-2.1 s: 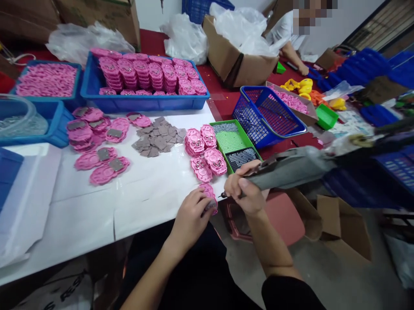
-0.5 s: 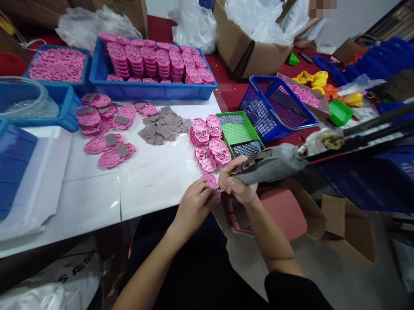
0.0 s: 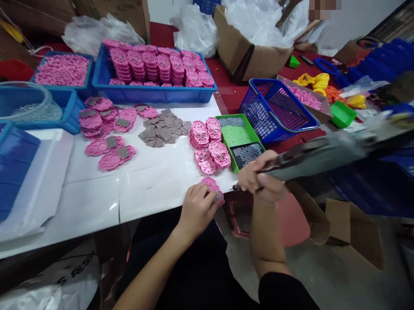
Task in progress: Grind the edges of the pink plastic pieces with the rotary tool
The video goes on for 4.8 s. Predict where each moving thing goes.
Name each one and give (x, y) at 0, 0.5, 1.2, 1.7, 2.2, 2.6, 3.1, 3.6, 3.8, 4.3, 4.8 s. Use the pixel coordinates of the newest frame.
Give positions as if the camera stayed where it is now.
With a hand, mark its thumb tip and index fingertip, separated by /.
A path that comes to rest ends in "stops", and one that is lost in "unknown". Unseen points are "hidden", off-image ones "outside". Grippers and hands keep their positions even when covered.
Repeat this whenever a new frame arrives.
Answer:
grey rotary tool: (304, 160) (319, 136) (309, 135) (300, 149) (289, 167) (291, 167) (298, 172) (289, 172) (287, 171) (279, 173) (270, 169)
left hand: (221, 198)/(217, 197) (222, 196)/(217, 188) (219, 196)/(215, 187) (220, 199)/(220, 187) (222, 196)/(221, 185) (222, 194)/(223, 188) (225, 195)/(225, 194) (222, 196)/(223, 186) stops
right hand: (261, 174)/(261, 168) (281, 133)/(282, 138) (272, 135)/(275, 137) unknown

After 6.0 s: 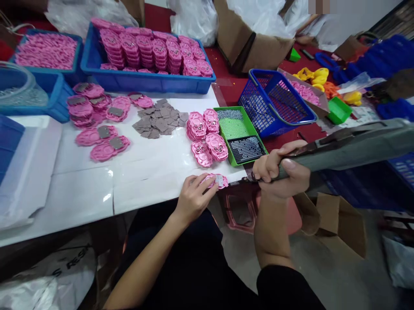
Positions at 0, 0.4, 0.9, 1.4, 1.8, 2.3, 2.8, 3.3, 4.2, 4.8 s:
grey rotary tool: (333, 152) (329, 160) (303, 166) (332, 168) (348, 164) (342, 168) (333, 171) (317, 168) (324, 160) (322, 160)
pink plastic piece with grey cover: (215, 181) (164, 173) (137, 164) (130, 154) (130, 154) (130, 154) (130, 154) (130, 154) (124, 139) (104, 135)
left hand: (213, 189)/(220, 185) (168, 185)/(174, 181) (138, 174)/(139, 165) (181, 181)/(181, 170) (221, 197)/(226, 189) (224, 197)/(228, 196) (225, 195)/(228, 196) (209, 187)/(209, 177) (122, 149)/(126, 131) (176, 162)/(173, 139)
right hand: (286, 161)/(285, 156) (291, 165)/(292, 156) (283, 169)/(281, 162) (290, 175)/(289, 168) (291, 179)/(291, 174) (290, 177)/(288, 172) (290, 174)/(286, 171) (282, 169)/(277, 165) (280, 164)/(282, 157) (275, 162)/(275, 157)

